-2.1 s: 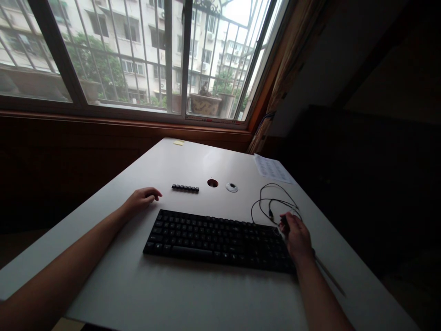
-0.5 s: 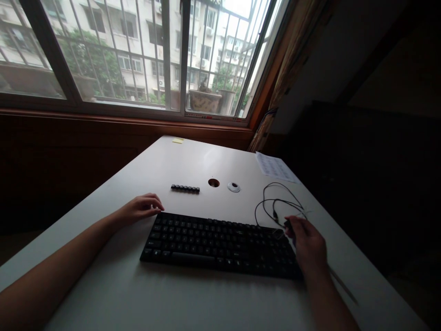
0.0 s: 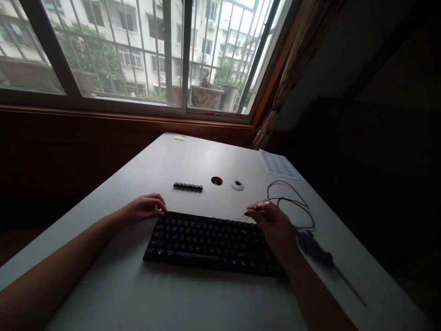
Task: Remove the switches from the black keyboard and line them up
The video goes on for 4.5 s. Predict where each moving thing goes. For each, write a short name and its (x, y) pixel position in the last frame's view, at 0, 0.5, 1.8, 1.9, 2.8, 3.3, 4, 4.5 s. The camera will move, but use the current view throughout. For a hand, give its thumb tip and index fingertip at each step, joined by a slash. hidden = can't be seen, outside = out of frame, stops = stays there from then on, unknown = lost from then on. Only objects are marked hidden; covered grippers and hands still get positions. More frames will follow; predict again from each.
wire keycap puller with black handle: (258, 211) (223, 208) (221, 210) (216, 210) (219, 212) (220, 212) (220, 213) (227, 204)
right hand: (249, 211)/(252, 214) (216, 208)/(217, 211) (214, 213)/(216, 217) (213, 214)/(216, 219) (214, 214)/(215, 221) (215, 214)/(218, 222) (216, 214)/(217, 223) (220, 208)/(219, 214)

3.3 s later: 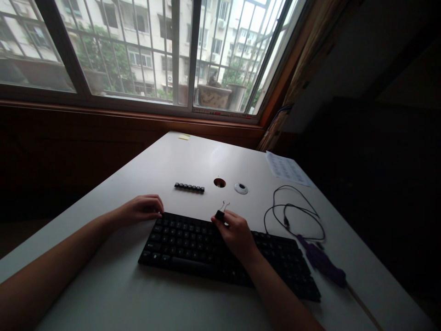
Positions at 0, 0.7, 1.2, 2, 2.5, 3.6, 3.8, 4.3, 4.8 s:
wire keycap puller with black handle: (220, 216) (221, 217) (229, 209) (229, 209) (232, 210) (231, 216) stops
left hand: (161, 215)/(162, 216) (161, 216)/(161, 216) (161, 216)/(161, 216) (169, 201)/(171, 202) (210, 212)/(214, 208) (208, 220)/(215, 211) (208, 220)/(216, 210) (209, 224)/(210, 214) (210, 227)/(211, 218)
right hand: (215, 218)/(218, 228) (216, 219)/(217, 228) (221, 213)/(219, 218) (221, 213)/(218, 214) (220, 214)/(220, 211) (218, 220)/(217, 218) stops

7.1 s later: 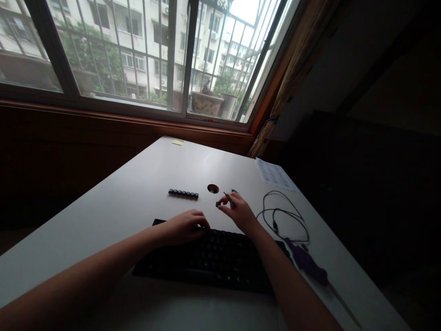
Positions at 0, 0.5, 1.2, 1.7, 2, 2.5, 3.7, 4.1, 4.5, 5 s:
wire keycap puller with black handle: (229, 200) (208, 190) (209, 189) (206, 190) (207, 191) (208, 190) (227, 217) (219, 225) stops
black keycap: (218, 204) (203, 198) stops
right hand: (219, 207)/(219, 203) (205, 199)/(204, 197) (204, 200)/(204, 196) (202, 199)/(201, 196) (202, 200)/(202, 195) (201, 199)/(202, 193) (219, 220)/(222, 224) (212, 229)/(215, 231) (216, 226)/(218, 229) (214, 226)/(217, 231)

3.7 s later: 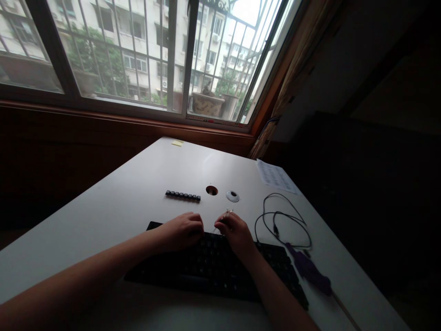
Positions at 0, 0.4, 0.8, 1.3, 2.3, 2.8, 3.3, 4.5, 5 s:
wire keycap puller with black handle: (224, 220) (216, 228) (220, 225) (218, 225) (226, 222) (225, 227) (224, 231) (224, 234) (232, 224)
black keycap: hidden hidden hidden hidden (212, 234) (207, 234) (206, 237) (204, 237) (200, 225)
left hand: (200, 236)/(204, 237) (199, 236)/(203, 237) (199, 235)/(206, 235) (199, 235)/(206, 236) (202, 239)/(209, 233) (204, 239)/(211, 232) (203, 240)/(208, 236) (198, 243)/(204, 236) (201, 227)/(201, 225)
right hand: (216, 223)/(219, 227) (209, 232)/(211, 234) (213, 229)/(215, 232) (211, 229)/(214, 234) (215, 227)/(215, 229) (213, 235)/(211, 232) (211, 240)/(210, 234) (211, 240)/(210, 236) (220, 228)/(218, 228)

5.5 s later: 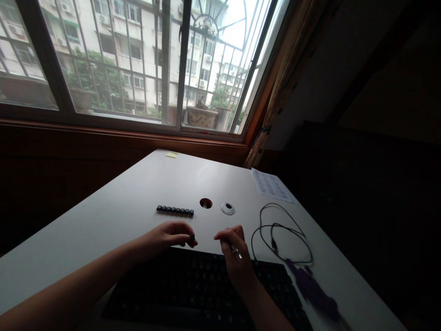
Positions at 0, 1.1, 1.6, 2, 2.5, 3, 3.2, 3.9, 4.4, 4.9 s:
wire keycap puller with black handle: (232, 248) (213, 267) (219, 256) (218, 252) (218, 249) (223, 234) (213, 221) (203, 206) stops
black keycap: (194, 243) (196, 252) (200, 245) (201, 243) (202, 240) (209, 231) (206, 223) (199, 213) stops
left hand: (191, 238)/(194, 238) (193, 251)/(197, 249) (193, 244)/(196, 247) (179, 248)/(187, 246) (160, 249)/(165, 251) (159, 247)/(162, 250) stops
right hand: (224, 240)/(216, 243) (204, 255)/(196, 250) (208, 249)/(202, 241) (208, 248)/(203, 241) (209, 246)/(203, 239) (214, 235)/(210, 229) (210, 227)/(205, 221) (202, 216)/(200, 212) stops

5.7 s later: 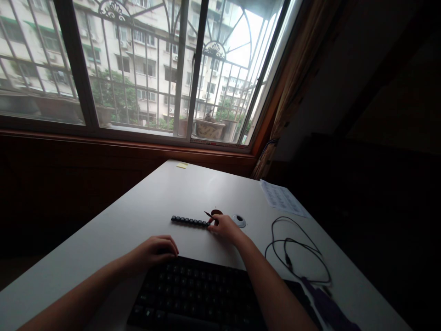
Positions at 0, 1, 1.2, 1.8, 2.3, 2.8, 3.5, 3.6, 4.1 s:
wire keycap puller with black handle: (212, 217) (237, 228) (238, 247) (232, 258) (239, 255) (246, 250) (250, 252) (248, 253) (248, 256)
left hand: (175, 257)/(176, 259) (175, 256)/(176, 259) (174, 256)/(176, 259) (174, 256)/(175, 260) (175, 256)/(176, 261) (176, 252)/(178, 253) (228, 260)/(230, 251) (227, 260)/(230, 250) (227, 265)/(230, 254)
right hand: (210, 228)/(209, 224) (234, 226)/(231, 230) (234, 244)/(228, 246) (225, 262)/(228, 269) (232, 256)/(232, 264) (236, 254)/(235, 259) (239, 255)/(236, 257) (239, 256)/(235, 258) (237, 260)/(233, 261)

